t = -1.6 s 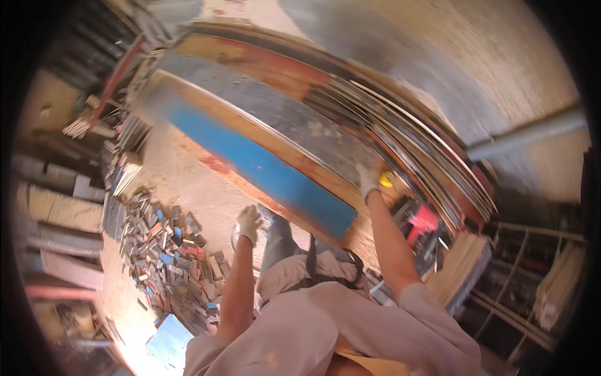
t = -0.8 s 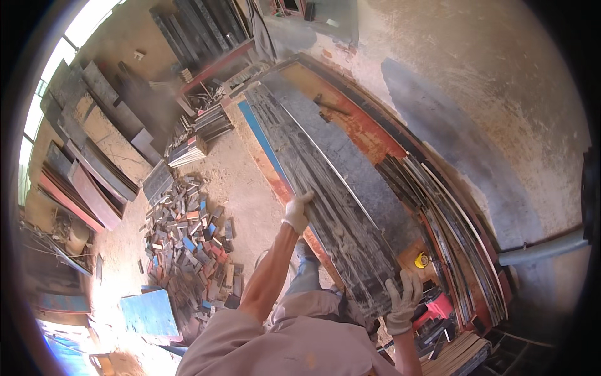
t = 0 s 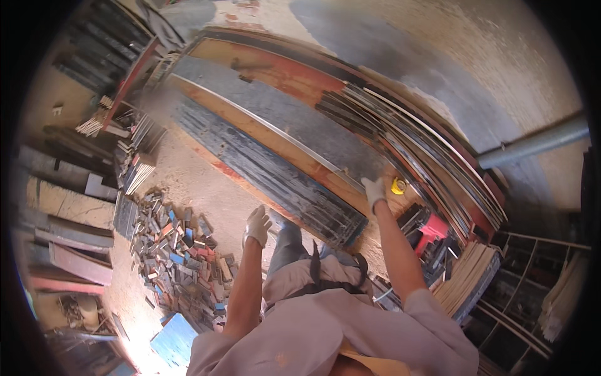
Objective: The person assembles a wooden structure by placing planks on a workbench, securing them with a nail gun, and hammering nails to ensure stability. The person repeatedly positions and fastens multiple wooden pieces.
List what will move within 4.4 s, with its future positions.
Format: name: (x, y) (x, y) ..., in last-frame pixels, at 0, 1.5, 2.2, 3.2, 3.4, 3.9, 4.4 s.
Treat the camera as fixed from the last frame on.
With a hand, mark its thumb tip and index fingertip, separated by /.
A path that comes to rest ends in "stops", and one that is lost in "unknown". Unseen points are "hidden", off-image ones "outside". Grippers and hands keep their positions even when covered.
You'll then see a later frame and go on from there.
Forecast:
dark streaked plank: (280, 113) (250, 178) (255, 160) stops
worn grey plank with holes: hidden (271, 120) (277, 131) (246, 160) (240, 164) (242, 163) (247, 171)
left hand: (260, 206)/(260, 206) (246, 178)/(248, 177) (235, 242)/(239, 243) (248, 174)/(253, 167) (254, 183)/(258, 178) (242, 177)/(256, 166) (256, 183)/(258, 181)
right hand: (362, 179)/(377, 175) (352, 210)/(348, 207) (357, 169)/(357, 179) (351, 246)/(335, 236) (358, 243)/(345, 226) (346, 249)/(350, 243) (357, 226)/(354, 227)

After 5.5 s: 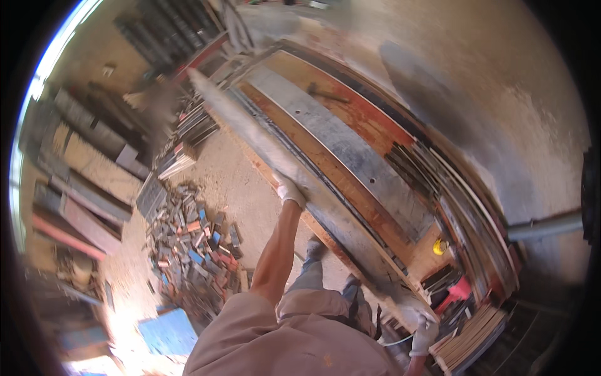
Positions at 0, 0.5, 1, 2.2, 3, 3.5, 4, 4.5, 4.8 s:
worn grey plank with holes: (300, 179) (277, 100) (321, 239) (315, 203) (303, 161) hidden hidden hidden hidden
grey plank with holes: (346, 146) (346, 146) (346, 146) (346, 146) (341, 181) (335, 195) (324, 194) (309, 201) (309, 201)
left hand: (269, 164)/(283, 162) (266, 44)/(275, 50) (335, 221)/(323, 209) (304, 208)/(307, 212) (325, 150)/(335, 158) (332, 203)/(334, 197) (314, 203)/(312, 204) (320, 230)/(323, 231) (323, 229)/(312, 229)
right hand: (418, 317)/(423, 312) (533, 249)/(509, 206) (444, 351)/(451, 336) (393, 271)/(397, 271) (423, 272)/(427, 256) (438, 300)/(440, 279) (399, 280)/(401, 279) (410, 227)/(413, 233) (412, 229)/(410, 231)

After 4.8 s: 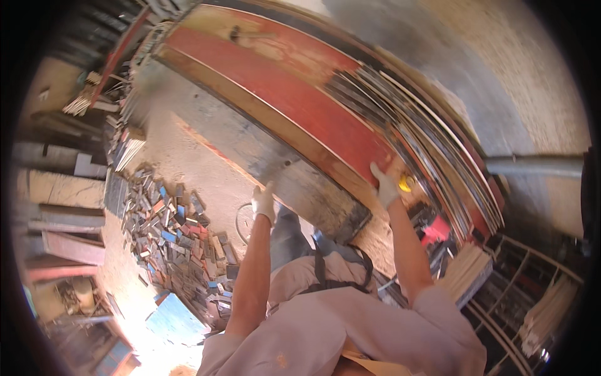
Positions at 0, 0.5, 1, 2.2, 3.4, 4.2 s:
red plank with a faded side: (286, 97) (297, 133) (264, 162) (277, 124) (249, 145) (249, 145)
dull red plank with a knot: hidden (300, 105) (300, 105) (300, 105) (282, 86) (266, 119)
left hand: (270, 179)/(262, 179) (250, 113)/(279, 110) (189, 124)/(222, 108) (273, 132)/(275, 130) (272, 190)/(256, 190) (285, 129)/(288, 129)
right hand: (374, 164)/(373, 166) (373, 249)/(384, 223) (373, 267)/(367, 247) (390, 238)/(386, 240) (363, 174)/(382, 143) (385, 222)/(395, 201)

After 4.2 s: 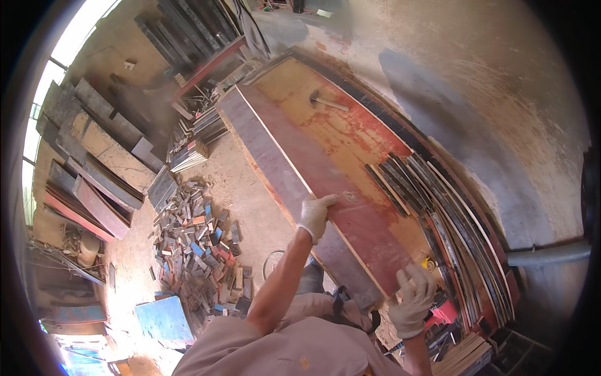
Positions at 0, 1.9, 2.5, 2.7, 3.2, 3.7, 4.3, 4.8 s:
dull red plank with a knot: (324, 183) (315, 213) (309, 214) stops
bundle of long wooden strips: (471, 226) (471, 226) (471, 226) (471, 226) (465, 232) (460, 239) (453, 242) (433, 234)
left hand: (334, 195)/(336, 195) (290, 202)/(287, 213) (296, 192)/(287, 183) (364, 195)/(367, 167) (434, 221)/(460, 199) (438, 218)/(458, 207) (439, 217)/(453, 210) (417, 209)/(435, 199)
right hand: (393, 287)/(404, 269) (389, 298)/(386, 302) (412, 286)/(428, 290) (454, 282)/(478, 273) (464, 269)/(483, 243) (470, 268)/(479, 254) (469, 269)/(478, 258) (470, 270)/(481, 251)

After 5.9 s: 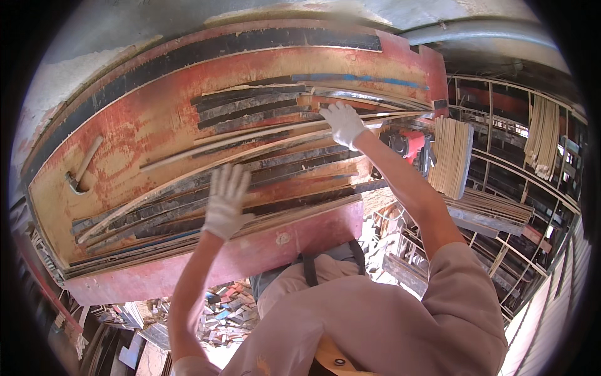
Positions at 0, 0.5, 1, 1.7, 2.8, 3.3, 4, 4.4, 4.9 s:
thin dark wooden strip: hidden hidden (295, 186) (261, 235) (258, 226) (245, 225) (260, 244) (260, 244) (269, 240)
yellow tape measure: (362, 138) (362, 138) (362, 138) (362, 138) (362, 138) (358, 139) (397, 240) (405, 229) (403, 190)
left hand: (254, 218)/(243, 170) (261, 214)/(262, 191) (207, 211)/(191, 202) (176, 253)/(175, 250) (204, 242)/(201, 232) (206, 248)/(198, 234) (377, 235)/(374, 231) (360, 243)/(353, 244) (300, 216)/(301, 208)
right hand: (336, 126)/(327, 113) (317, 135)/(315, 133) (201, 207)/(203, 201) (363, 203)/(363, 193) (338, 205)/(337, 197) (345, 145)/(361, 130) (382, 244)/(382, 223) (386, 231)/(385, 220) (393, 190)/(395, 189)

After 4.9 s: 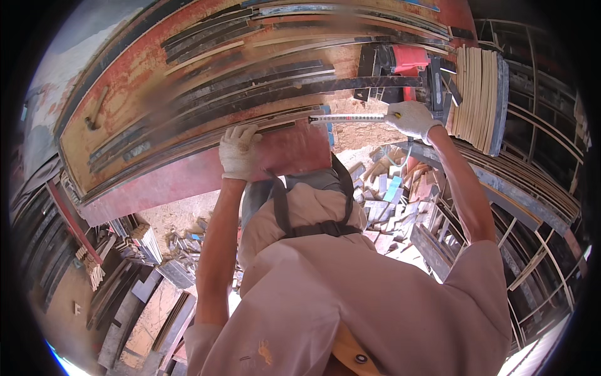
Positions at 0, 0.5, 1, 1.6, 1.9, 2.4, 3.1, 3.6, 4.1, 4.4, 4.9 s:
thin dark wooden strip: (202, 150) (201, 150) (204, 148) (199, 148) (202, 143) (208, 142) (200, 147) (193, 146) (194, 147) (192, 150) (190, 152)
long black wooden strip: (268, 95) (268, 95) (268, 95) (268, 95) (268, 95) (286, 97) (258, 100) (234, 109) stops
yellow tape measure: (394, 116) (375, 114) (371, 115) (371, 116) (365, 116) (354, 118) stops
red nail gun: (409, 68) (409, 68) (409, 68) (409, 68) (409, 68) (409, 68) (409, 68) (421, 77) (379, 161) (336, 160) (335, 159)
right hand: (385, 118)/(392, 118) (369, 113)/(373, 116) (366, 115)/(370, 116) (355, 119)/(367, 106) (338, 114)/(359, 102) (397, 103)/(418, 103) (366, 87)/(385, 63) (416, 84)/(421, 80) (367, 178)/(364, 189) (329, 179)/(331, 190) (321, 181)/(327, 190)

